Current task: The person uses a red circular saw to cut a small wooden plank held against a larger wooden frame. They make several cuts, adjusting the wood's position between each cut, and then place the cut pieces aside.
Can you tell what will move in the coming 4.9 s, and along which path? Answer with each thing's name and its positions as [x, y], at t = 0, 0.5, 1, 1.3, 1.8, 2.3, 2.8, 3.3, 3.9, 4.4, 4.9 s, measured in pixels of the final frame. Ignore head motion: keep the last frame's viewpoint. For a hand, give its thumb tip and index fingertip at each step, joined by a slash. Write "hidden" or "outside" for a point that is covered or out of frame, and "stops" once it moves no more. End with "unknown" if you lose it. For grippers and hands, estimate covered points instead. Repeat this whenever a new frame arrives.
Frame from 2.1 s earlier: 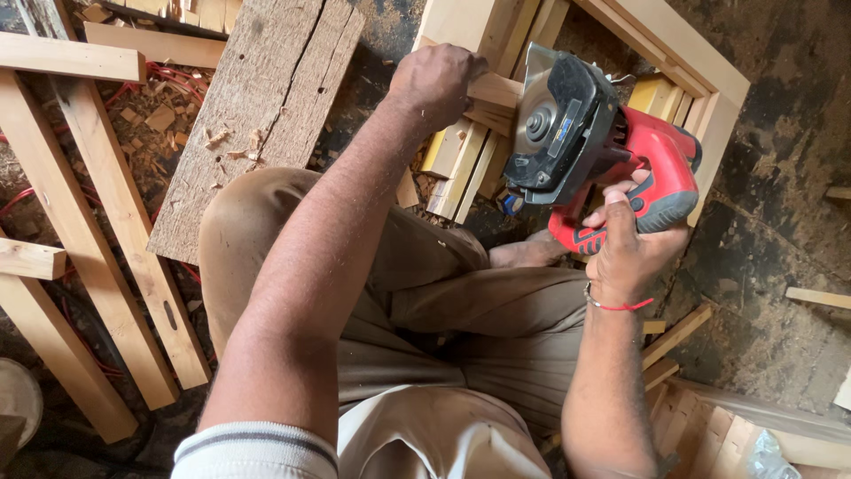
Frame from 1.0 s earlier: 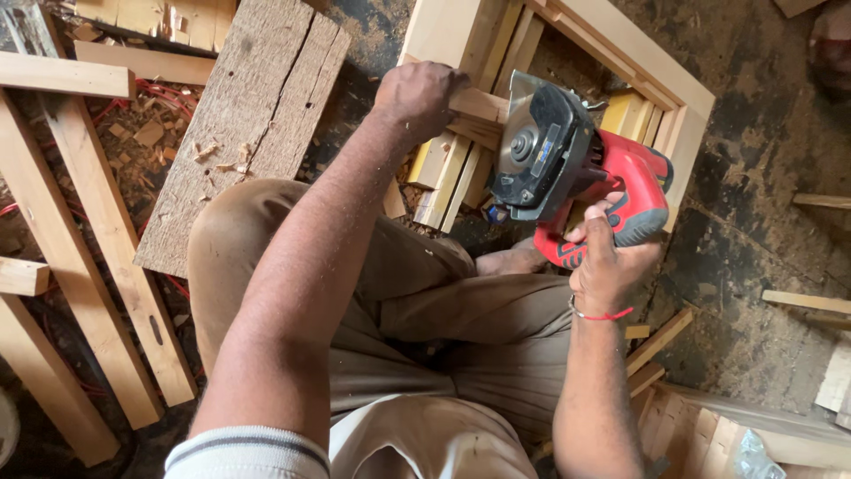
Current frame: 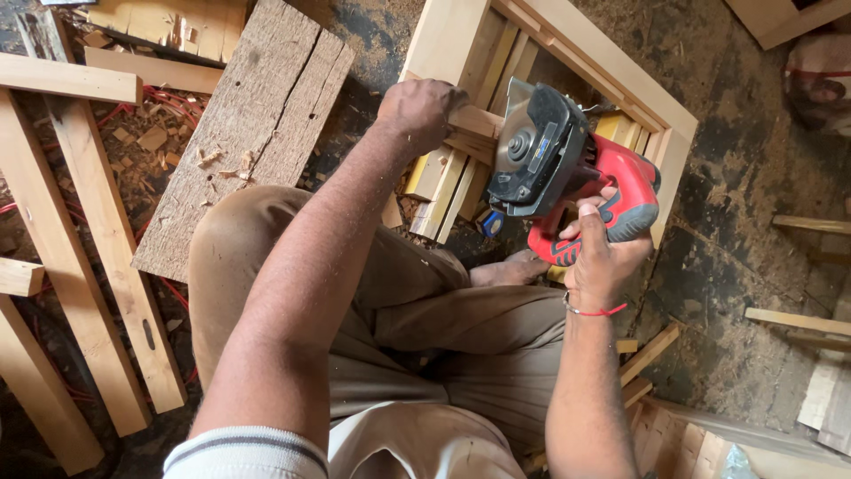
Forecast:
red circular saw: [572, 176] [573, 189] [576, 173] [576, 174] [579, 183] [583, 193] [579, 196] [579, 196] [582, 191] [583, 187] [583, 181]
short wooden block with saw slots: [449, 113] [453, 112] [454, 112] [456, 114] [460, 115] [463, 116] [474, 119] stops
left hand: [450, 134]/[459, 106] [453, 134]/[459, 104] [452, 131]/[462, 104] [450, 126]/[459, 104] [445, 126]/[464, 104] [448, 124]/[465, 100] [470, 134]/[470, 98] [454, 122]/[474, 98] [458, 131]/[477, 95] [463, 133]/[476, 96] [466, 135]/[478, 93]
right hand: [587, 208]/[613, 183] [586, 229]/[609, 210] [590, 205]/[612, 189] [589, 204]/[611, 184] [593, 216]/[614, 198] [596, 223]/[617, 203] [592, 230]/[612, 213] [594, 229]/[616, 215] [596, 224]/[623, 203] [639, 222]/[632, 204] [635, 205]/[624, 201]

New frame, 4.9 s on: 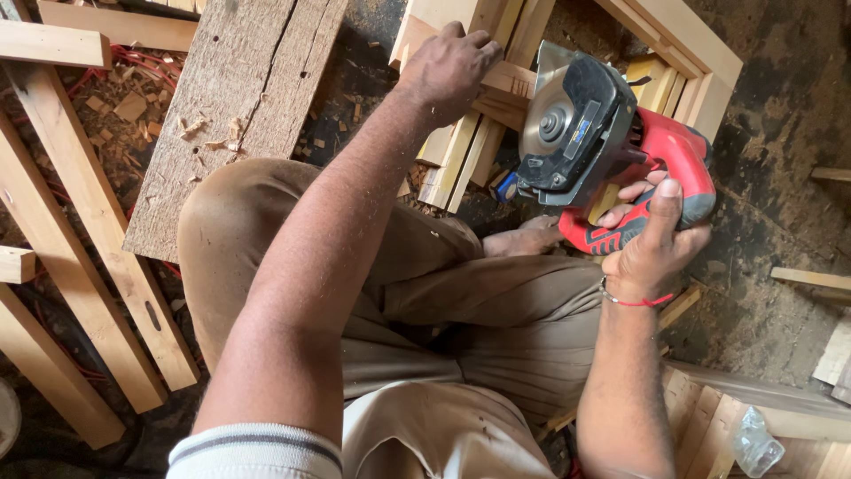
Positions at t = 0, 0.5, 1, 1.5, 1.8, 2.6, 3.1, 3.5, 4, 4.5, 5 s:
red circular saw: [613, 150] [613, 144] [613, 139] [616, 132] [630, 172] [688, 146] [676, 149] [671, 147] [679, 146] [682, 147] [686, 144]
short wooden block with saw slots: [493, 73] [492, 75] [491, 76] [490, 77] [497, 71] [521, 83] [524, 79] outside outside [286, 3] [286, 3]
short wooden block with saw slots: hidden hidden hidden hidden hidden [532, 96] [532, 96] [532, 96] [532, 96] [522, 83] [496, 60]
left hand: [478, 94]/[493, 43] [477, 98]/[490, 48] [478, 101]/[490, 49] [471, 100]/[486, 54] [470, 80]/[491, 49] [477, 101]/[494, 35] [509, 96]/[516, 36] outside [294, 13]/outside [491, 103]/[513, 53] [484, 87]/[506, 35]
right hand: [674, 180]/[659, 174] [672, 170]/[660, 163] [670, 169]/[659, 162] [672, 159]/[669, 142] [683, 215]/[681, 194] [705, 220]/[680, 205] [693, 218]/[675, 196] [690, 212]/[670, 191] [690, 212]/[670, 195] [692, 218]/[667, 203] [691, 211]/[678, 194]

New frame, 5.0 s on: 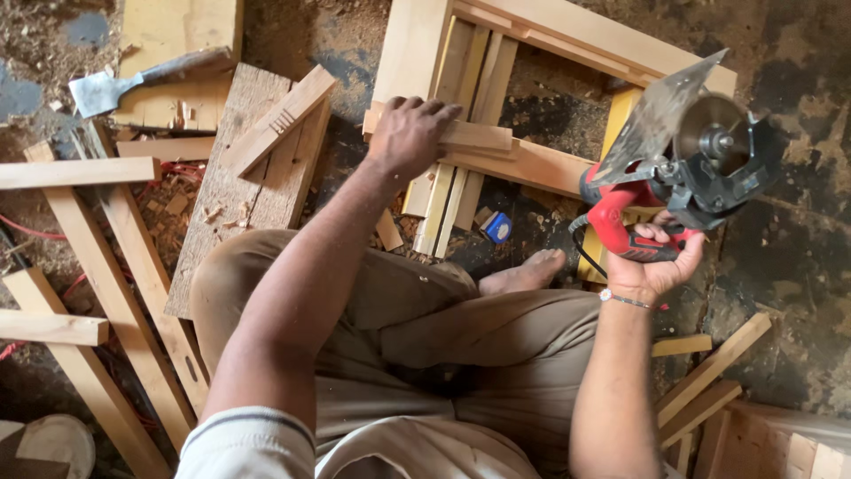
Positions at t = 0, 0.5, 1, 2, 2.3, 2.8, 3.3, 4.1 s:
red circular saw: [678, 165] [672, 160] [600, 196] [567, 195] [565, 187] [566, 182] [566, 175] [561, 142]
left hand: [448, 151]/[459, 106] [441, 152]/[454, 121] [446, 143]/[450, 118] [454, 157]/[448, 121] [454, 156]/[450, 119] [452, 156]/[449, 123] stops
right hand: [703, 233]/[684, 216] [716, 220]/[689, 209] [636, 239]/[650, 218] [589, 228]/[599, 212] [590, 223]/[603, 204] [591, 215]/[605, 190] [593, 206]/[605, 191] [596, 160]/[607, 142]

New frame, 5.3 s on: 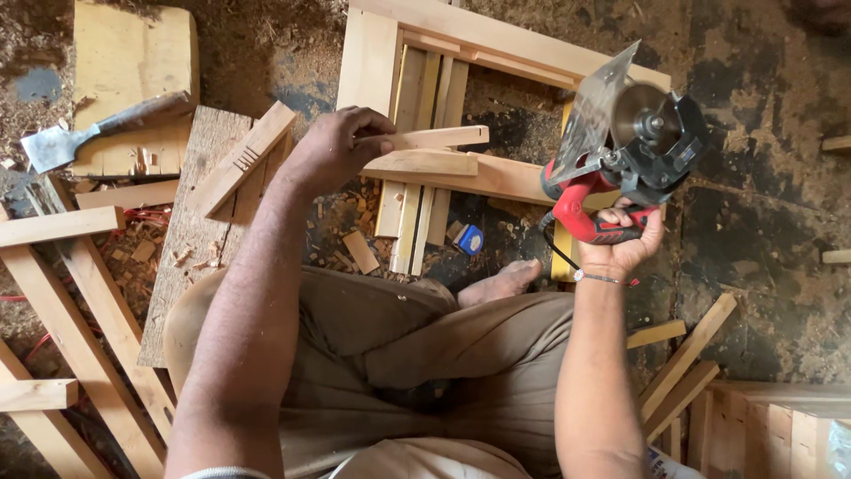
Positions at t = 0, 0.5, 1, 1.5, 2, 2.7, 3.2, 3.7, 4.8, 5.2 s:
red circular saw: [620, 149] [619, 148] [626, 149] [630, 146] [625, 145] [629, 143] [610, 154] [510, 198] [482, 179] [483, 172]
short wooden block with saw slots: [423, 138] [421, 126] [412, 154] [415, 153] [413, 154] [428, 160] [431, 154] [400, 154] stops
left hand: [392, 145]/[387, 133] [388, 148]/[385, 130] [389, 183]/[395, 143] [380, 179]/[389, 137] [370, 157]/[384, 139] [389, 178]/[382, 148] [393, 177]/[388, 150] [400, 175]/[396, 147] stops
right hand: [660, 208]/[642, 199] [656, 206]/[639, 196] [660, 206]/[643, 198] [667, 207]/[648, 195] [664, 204]/[644, 193] [665, 201]/[646, 194] [671, 198]/[649, 190] [529, 219]/[539, 198] [512, 201]/[514, 195] [513, 189]/[518, 180]

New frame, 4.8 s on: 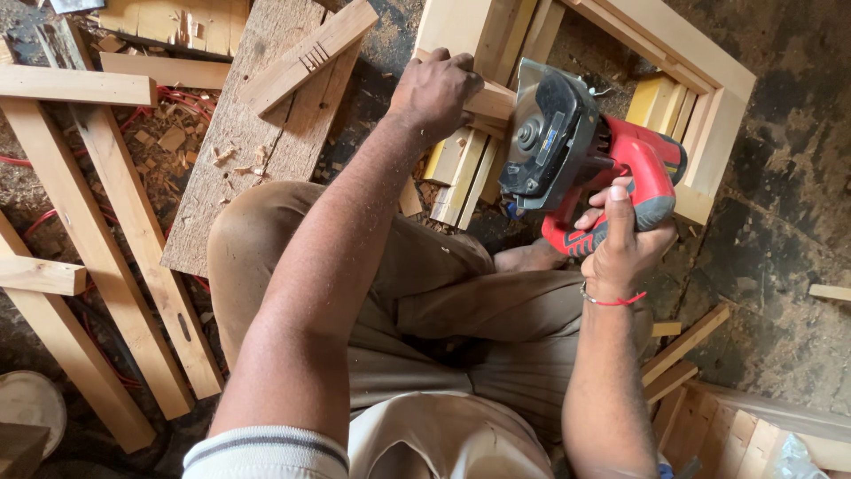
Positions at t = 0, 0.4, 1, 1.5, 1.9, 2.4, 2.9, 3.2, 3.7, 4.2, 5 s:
red circular saw: [589, 154] [591, 147] [593, 175] [590, 155] [592, 179] [597, 161] [599, 177] [602, 164] [604, 187] [606, 169] [604, 176]
right hand: [620, 187]/[619, 181] [623, 174]/[627, 165] [621, 210]/[626, 198] [623, 183]/[630, 167] [623, 213]/[627, 201] [627, 183]/[630, 175] [629, 204]/[636, 187] [635, 184]/[642, 171] [636, 216]/[641, 200] [637, 196]/[645, 181] [632, 206]/[640, 191]

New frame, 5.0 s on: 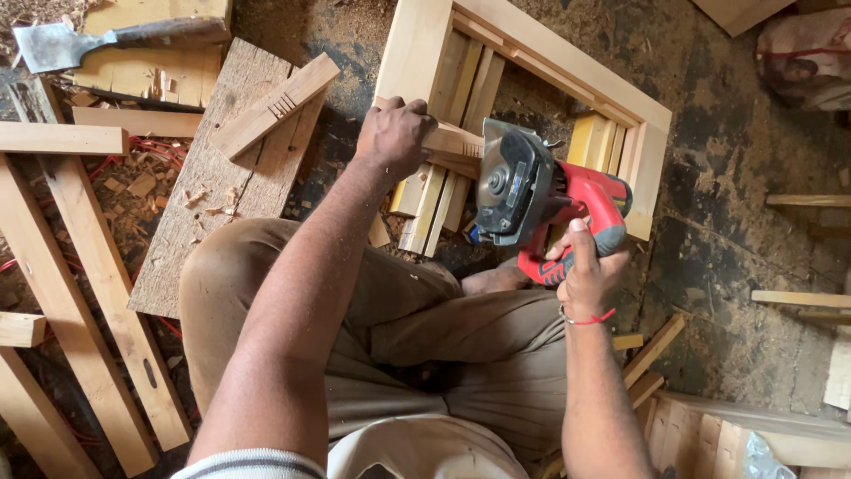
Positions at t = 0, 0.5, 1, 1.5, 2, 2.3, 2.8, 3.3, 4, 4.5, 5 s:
red circular saw: [551, 198] [553, 188] [553, 182] [556, 186] [630, 164] [638, 172] [651, 167] [652, 169] [651, 168] [638, 177] [588, 187]
short wooden block with saw slots: [443, 137] [443, 138] [443, 138] [444, 137] [463, 144] [474, 144] [479, 140] [486, 167] [475, 166] [479, 173] [478, 175]
left hand: [428, 155]/[433, 126] [423, 157]/[434, 129] [424, 160]/[433, 129] [427, 155]/[434, 126] [428, 159]/[432, 122] [423, 158]/[434, 110] [426, 146]/[433, 115] [450, 196]/[429, 165] [462, 226]/[458, 222] [466, 231]/[466, 229] [467, 229]/[467, 229]
right hand: [577, 222]/[582, 208] [583, 208]/[589, 194] [583, 199]/[588, 186] [584, 206]/[591, 186] [670, 222]/[654, 205] [663, 223]/[648, 218] [666, 223]/[655, 212] [666, 221]/[655, 213] [672, 225]/[657, 213] [705, 205]/[688, 195] [630, 185]/[625, 170]

